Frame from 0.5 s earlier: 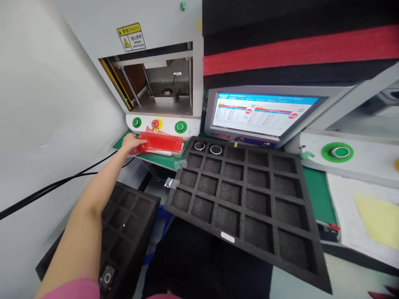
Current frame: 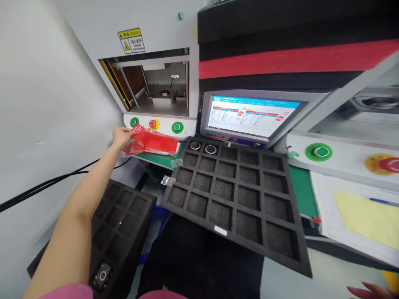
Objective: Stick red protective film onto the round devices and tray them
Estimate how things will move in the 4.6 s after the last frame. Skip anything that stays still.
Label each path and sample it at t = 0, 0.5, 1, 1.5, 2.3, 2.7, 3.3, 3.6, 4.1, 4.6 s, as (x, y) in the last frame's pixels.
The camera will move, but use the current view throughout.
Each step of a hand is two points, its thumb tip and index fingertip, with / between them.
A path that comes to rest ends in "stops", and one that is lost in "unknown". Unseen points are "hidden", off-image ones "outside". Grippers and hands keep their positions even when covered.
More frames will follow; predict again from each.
clear sheet of red film stickers: (155, 140) (179, 124) (335, 225) (246, 196) (240, 194) (237, 195) (238, 194) (239, 194) (238, 198) (235, 197)
left hand: (135, 129)/(133, 131) (147, 141)/(145, 143) (233, 226)/(222, 220) (243, 228)/(239, 240) (243, 232)/(246, 258) (240, 228)/(248, 248) (239, 230)/(250, 243) (238, 229)/(251, 240) (240, 229)/(257, 243) (238, 233)/(252, 241)

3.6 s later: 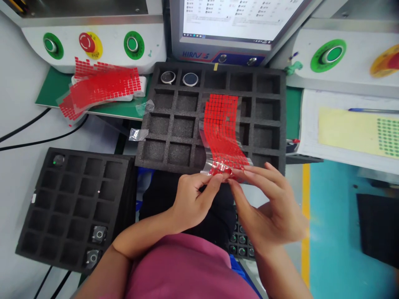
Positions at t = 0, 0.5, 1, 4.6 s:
clear sheet of red film stickers: (223, 133) (222, 138) (219, 137) (101, 83)
left hand: (222, 174)/(236, 180) (226, 174)/(244, 182) (223, 178)/(237, 180) (128, 82)/(142, 75)
right hand: (232, 178)/(239, 175) (231, 181)/(243, 189) (243, 187)/(283, 181) outside

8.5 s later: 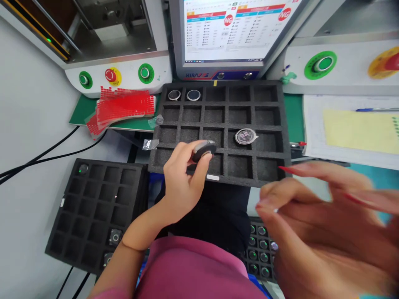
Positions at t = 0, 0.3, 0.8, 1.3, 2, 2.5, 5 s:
round black and silver device: (204, 150) (216, 139) (225, 143) hidden (110, 113) (109, 127) hidden
small clear film piece: (156, 121) (156, 121) (156, 121) (156, 121) (156, 121) (148, 116) hidden
left hand: (213, 157)/(215, 149) (222, 145)/(224, 138) (221, 150)/(234, 139) unknown

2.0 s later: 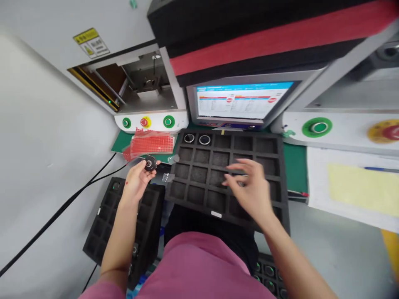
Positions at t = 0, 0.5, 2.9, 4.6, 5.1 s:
round black and silver device: (246, 180) (246, 180) (246, 180) (253, 220) (254, 222)
left hand: (150, 159)/(153, 161) (149, 167)/(149, 169) (269, 101)/(256, 113) (254, 229)/(282, 221) (258, 232)/(279, 223)
right hand: (227, 174)/(237, 163) (180, 154)/(178, 145) (335, 222)/(361, 221) unknown

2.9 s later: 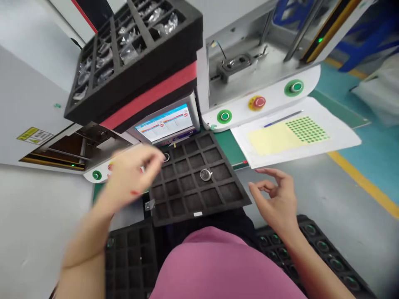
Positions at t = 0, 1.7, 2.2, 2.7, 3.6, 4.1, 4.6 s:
round black and silver device: (205, 174) (195, 211) (197, 212) (199, 214) (182, 200) (189, 195) (188, 196)
left hand: (158, 140)/(160, 147) (189, 218)/(196, 204) (191, 219)/(197, 206) (192, 222)/(197, 208) unknown
right hand: (249, 182)/(263, 173) (204, 216)/(213, 199) (206, 216)/(215, 197) (208, 220)/(213, 196) (195, 205)/(195, 208) (196, 208)/(193, 207) (205, 207)/(201, 215)

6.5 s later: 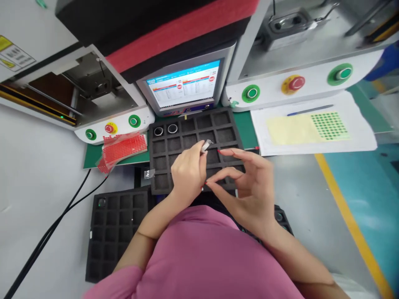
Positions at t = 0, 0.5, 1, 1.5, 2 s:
round black and silver device: (206, 146) (212, 136) (158, 160) (123, 176) (133, 179)
left hand: (206, 150)/(206, 142) (211, 147)/(215, 129) unknown
right hand: (213, 181)/(235, 154) (197, 168)/(217, 120) (191, 164)/(225, 118) (170, 168)/(172, 153) (153, 174)/(154, 152)

